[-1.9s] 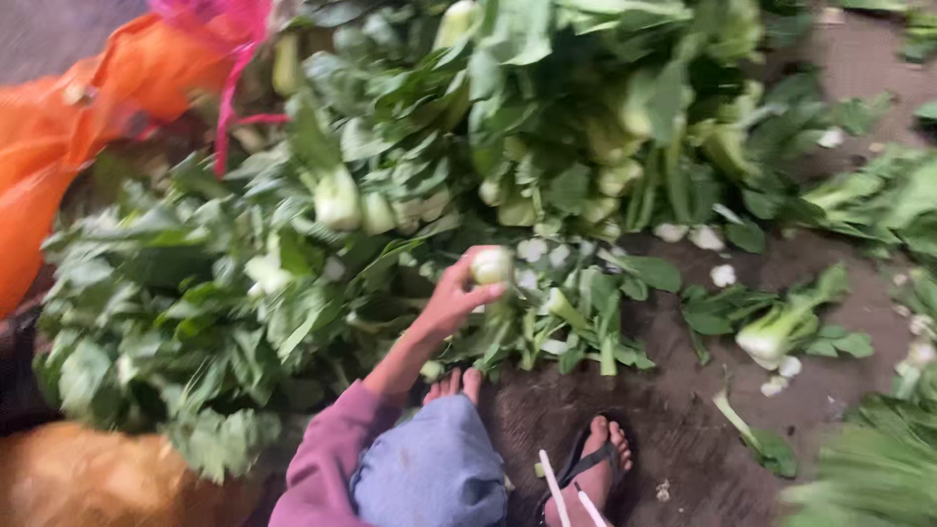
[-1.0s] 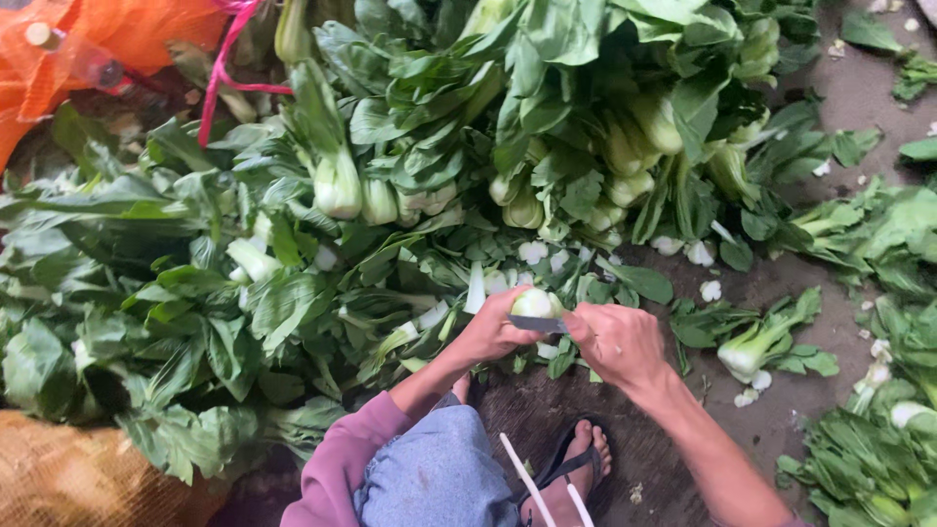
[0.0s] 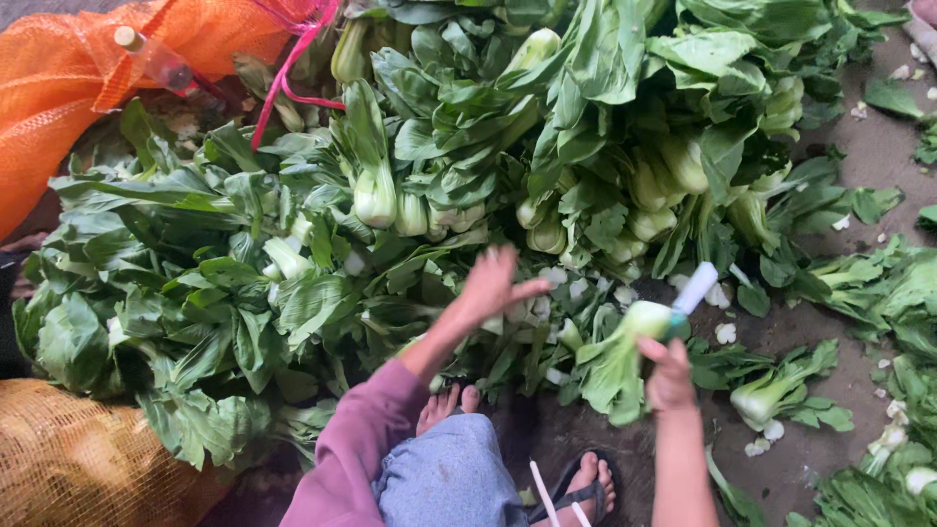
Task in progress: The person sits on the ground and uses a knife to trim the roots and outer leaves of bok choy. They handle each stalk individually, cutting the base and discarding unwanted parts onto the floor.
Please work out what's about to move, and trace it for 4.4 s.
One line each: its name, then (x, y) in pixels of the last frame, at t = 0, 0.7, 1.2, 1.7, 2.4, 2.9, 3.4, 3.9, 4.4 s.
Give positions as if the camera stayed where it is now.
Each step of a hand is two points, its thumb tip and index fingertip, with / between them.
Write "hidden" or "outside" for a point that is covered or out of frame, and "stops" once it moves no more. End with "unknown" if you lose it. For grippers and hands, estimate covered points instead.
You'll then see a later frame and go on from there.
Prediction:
knife with teal handle: (685, 303) (665, 313) (626, 350) (570, 360) (724, 345) (668, 354) (649, 346) (633, 372) (611, 337)
small bok choy: (627, 351) (612, 362) (604, 369) (586, 375) (648, 385) (595, 413) (581, 415) (637, 403) (620, 369)
slender bok choy: hidden (540, 215) (530, 299) (545, 342) (610, 375) (578, 378) (563, 380) hidden hidden
white-based bok choy: (372, 179) (372, 179) (372, 179) (372, 179) hidden hidden hidden (603, 343) (588, 356)
left hand: (551, 278)/(520, 276) (555, 229)/(534, 196) (512, 291)/(533, 261) (554, 377)/(553, 338) (444, 259)/(436, 251) unknown
right hand: (634, 340)/(635, 314) (629, 351)/(629, 322) (582, 374)/(604, 348) (578, 372)/(591, 350) (683, 380)/(645, 326) (638, 387)/(602, 340) (598, 390)/(596, 342) (615, 400)/(643, 360) (617, 372)/(636, 347)

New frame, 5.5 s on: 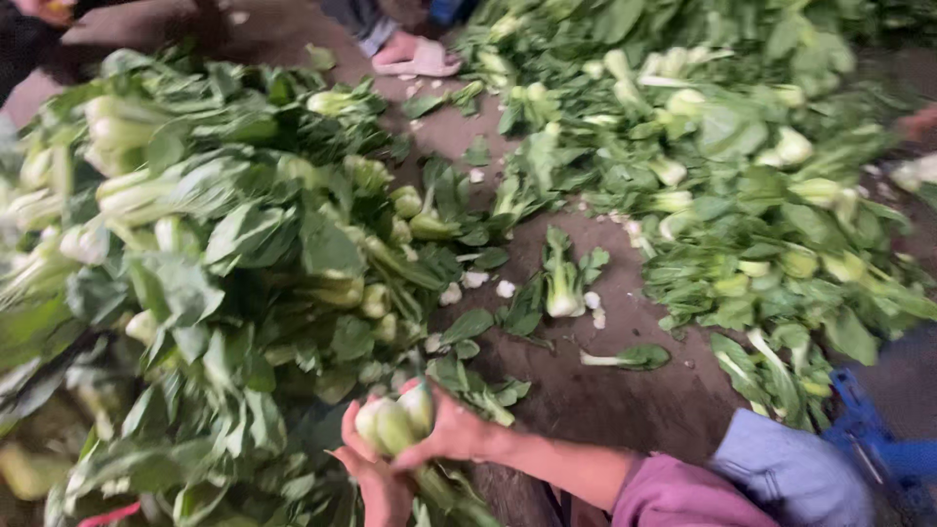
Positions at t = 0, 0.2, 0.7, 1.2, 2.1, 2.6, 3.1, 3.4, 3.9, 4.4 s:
knife with teal handle: (417, 375) (437, 382) (487, 312) (541, 236) (404, 401) (387, 371) (467, 247) (470, 251) (428, 276) (433, 325)
small bok choy: (420, 417) (448, 443) hidden hidden hidden hidden hidden hidden hidden hidden
slender bok choy: (395, 429) (436, 457) hidden hidden hidden hidden hidden hidden hidden hidden
white-based bok choy: (372, 430) (407, 448) hidden hidden hidden hidden hidden hidden hidden hidden
large leafy bok choy: hidden hidden hidden (176, 414) (365, 426) (384, 403) (450, 300) (461, 315) (442, 345) (439, 350)
pale green bok choy: hidden hidden hidden hidden (241, 470) (241, 470) (245, 443) (253, 451) (243, 435) (311, 399)
left hand: (329, 446)/(353, 401) (385, 436)/(389, 415) (383, 482)/(380, 465) (250, 411)/(243, 396) (403, 432)/(365, 412) (369, 404)/(367, 393) (225, 458)/(206, 440) (233, 497)/(204, 473) (273, 433)/(218, 412) (350, 399)/(286, 372)
right hand: (405, 456)/(412, 390) (433, 436)/(428, 436) (539, 253)/(521, 253) (532, 237)/(519, 237) (394, 391)/(415, 392) (404, 417)/(387, 379) (487, 260)/(459, 264) (483, 260)/(459, 273) (446, 336)/(422, 310) (443, 376)/(423, 336)

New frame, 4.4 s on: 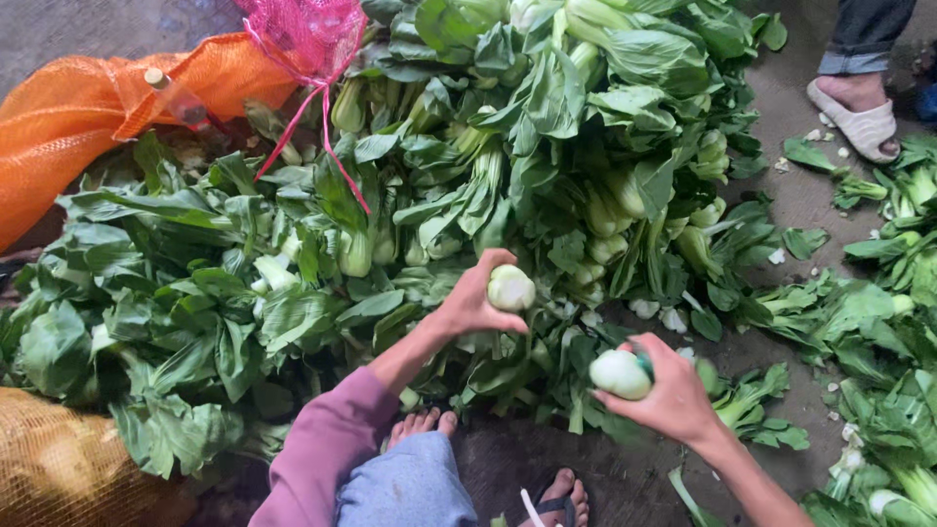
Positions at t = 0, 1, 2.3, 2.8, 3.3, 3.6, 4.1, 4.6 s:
knife with teal handle: (641, 357) (624, 335) hidden outside (727, 462) (739, 452) (698, 441) (639, 422)
large leafy bok choy: (621, 376) (588, 396) (601, 437) hidden hidden hidden hidden hidden
pale green bok choy: (511, 293) (510, 363) (584, 401) hidden hidden hidden hidden hidden
plump bok choy: (354, 239) (354, 239) (354, 239) (354, 239) (354, 239) (354, 239) (373, 260) (469, 351)
pink mesh bag: (305, 32) (305, 32) (305, 32) (305, 32) (305, 32) (305, 32) (314, 55) (331, 109)
left hand: (531, 325)/(517, 257) (524, 331)/(521, 314) (514, 332)/(507, 343) (430, 360)/(425, 329) (353, 373)/(345, 346) (385, 202)/(303, 147) (381, 226)/(358, 191) (429, 320)/(428, 310)
right hand: (601, 395)/(623, 352) (600, 395)/(589, 356) (653, 430)/(634, 405) (825, 514)/(808, 491) (787, 441)/(779, 437) (773, 429)/(763, 430) (700, 424)/(694, 431) (635, 412)/(626, 411)

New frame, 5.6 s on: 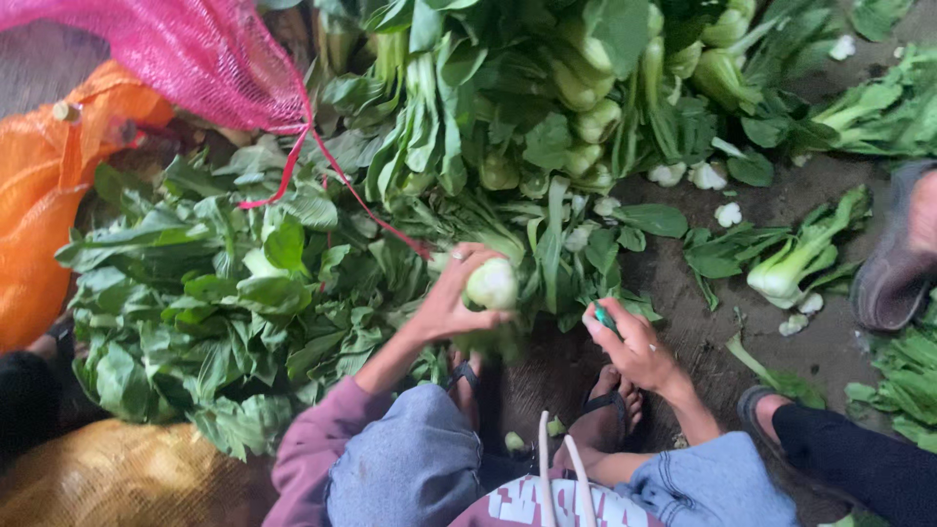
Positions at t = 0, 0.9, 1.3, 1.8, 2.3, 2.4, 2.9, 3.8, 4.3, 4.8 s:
knife with teal handle: (600, 313) (593, 314) (590, 299) (643, 284) (726, 272) (675, 298) (566, 318) (648, 257) (664, 263) (613, 288)
plump bok choy: (492, 288) (545, 309) (557, 345) (607, 338) (643, 325) (636, 328) (566, 348) (601, 335) (621, 334) (584, 343)
long-stalked bok choy: (490, 234) (490, 234) (490, 234) (490, 234) (512, 263) (523, 272) (550, 294) (529, 301) (600, 302) (569, 309)
left hand: (502, 321)/(496, 260) (568, 338)/(552, 295) (533, 295)/(548, 281) (522, 303)/(516, 292) (500, 280)/(516, 236) (511, 297)/(516, 241) (556, 327)/(542, 270) (514, 261)/(538, 255) (491, 263)/(498, 247) (565, 321)/(557, 282)
right hand: (592, 326)/(591, 315) (606, 297)/(610, 317) (580, 318)/(583, 304) (626, 316)/(610, 288) (669, 321)/(674, 283) (623, 333)/(647, 297) (567, 359)/(583, 313) (625, 316)/(606, 289) (659, 305)/(612, 279) (597, 351)/(588, 307)

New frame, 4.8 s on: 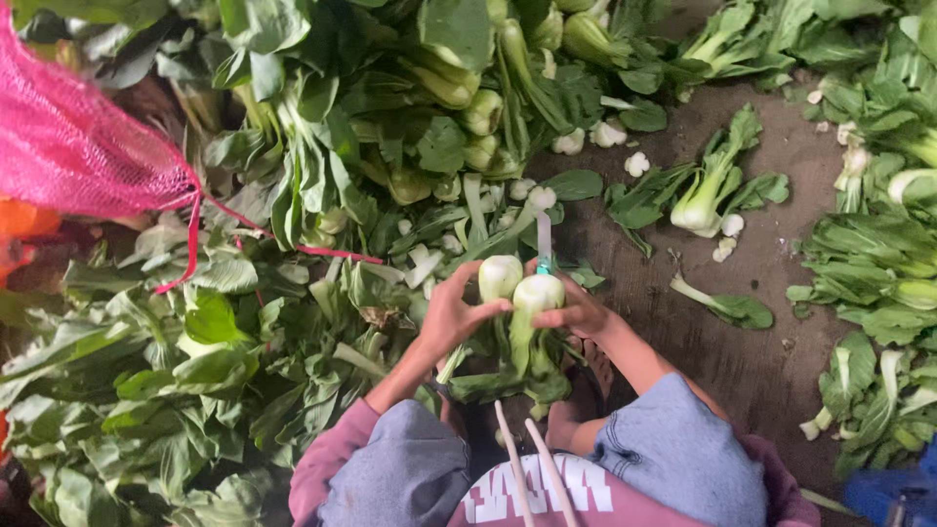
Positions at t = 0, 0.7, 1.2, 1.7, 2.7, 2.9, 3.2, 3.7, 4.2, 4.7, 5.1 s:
knife with teal handle: (543, 256) (526, 292) (552, 265) (861, 79) (422, 273) (319, 324) (291, 294) (584, 222) (570, 249) (576, 197) (473, 248)
plump bok choy: (536, 315) (513, 318) (545, 324) hidden hidden hidden hidden hidden hidden hidden hidden
long-stalked bok choy: (499, 290) (492, 298) (516, 312) hidden hidden hidden hidden hidden hidden hidden hidden
bunch of loose leaves: hidden hidden hidden (464, 279) (358, 293) (251, 348) (186, 363) (144, 370) stops
thick bok choy: hidden hidden hidden hidden hidden hidden hidden (328, 203) (312, 212) (415, 236) (437, 240)
left hand: (505, 301)/(490, 266) (471, 286)/(473, 291) (443, 280)/(444, 286) (526, 378)/(557, 351) (417, 354)/(396, 327) (344, 385)/(332, 368) (352, 383)/(326, 355) (346, 185)/(341, 172) (347, 210)/(332, 180) (446, 271)/(400, 190) (471, 264)/(430, 220)
right hand: (543, 320)/(527, 281) (503, 344)/(510, 294) (543, 321)/(530, 289) (838, 40)/(819, 26) (401, 281)/(413, 283) (297, 325)/(307, 312) (278, 305)/(282, 300) (570, 238)/(563, 242) (558, 266)/(552, 264) (566, 220)/(563, 216) (482, 258)/(519, 238)

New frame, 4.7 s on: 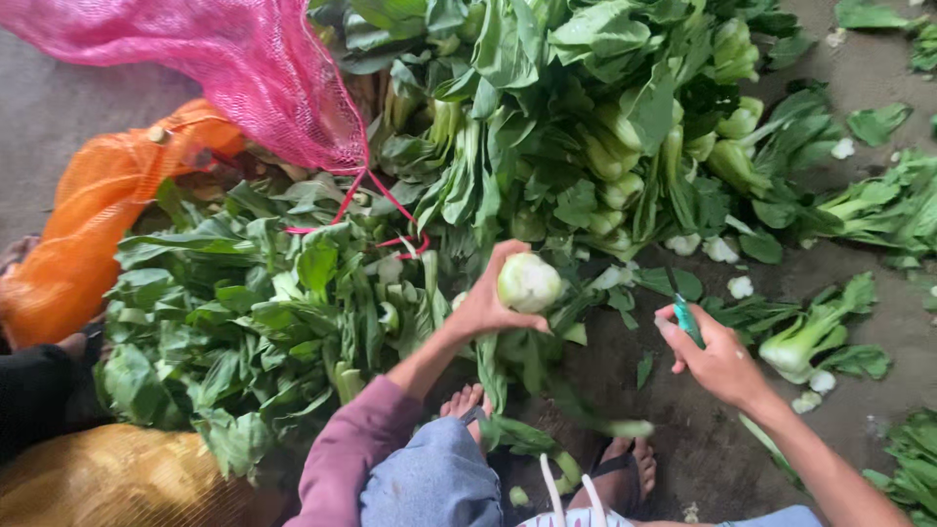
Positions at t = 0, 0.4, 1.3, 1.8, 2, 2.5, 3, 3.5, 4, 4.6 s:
knife with teal handle: (682, 312) (575, 319) (590, 323) (625, 312) (663, 264) (792, 294) outside (674, 338) (592, 347) (617, 314)
thick bok choy: (527, 288) (540, 299) (560, 313) (587, 332) (635, 334) (706, 402) hidden hidden hidden hidden
small yellowish bok choy: hidden (472, 312) (472, 312) (472, 312) (472, 312) (472, 312) (556, 340) (544, 311) (569, 336) (586, 340)
left hand: (543, 330)/(528, 245) (565, 333)/(539, 279) (571, 344)/(557, 289) (562, 308)/(585, 298) (549, 303)/(566, 292) (465, 349)/(485, 306) (508, 363)/(518, 318) (551, 333)/(539, 296) (569, 368)/(576, 323) (571, 324)/(577, 313)
right hand: (667, 329)/(661, 324) (583, 331)/(621, 328) (602, 331)/(632, 337) (606, 333)/(613, 304) (650, 318)/(634, 299) (800, 371)/(783, 355) outside/(918, 332) (662, 346)/(666, 337) (606, 350)/(638, 349) (596, 344)/(602, 328)

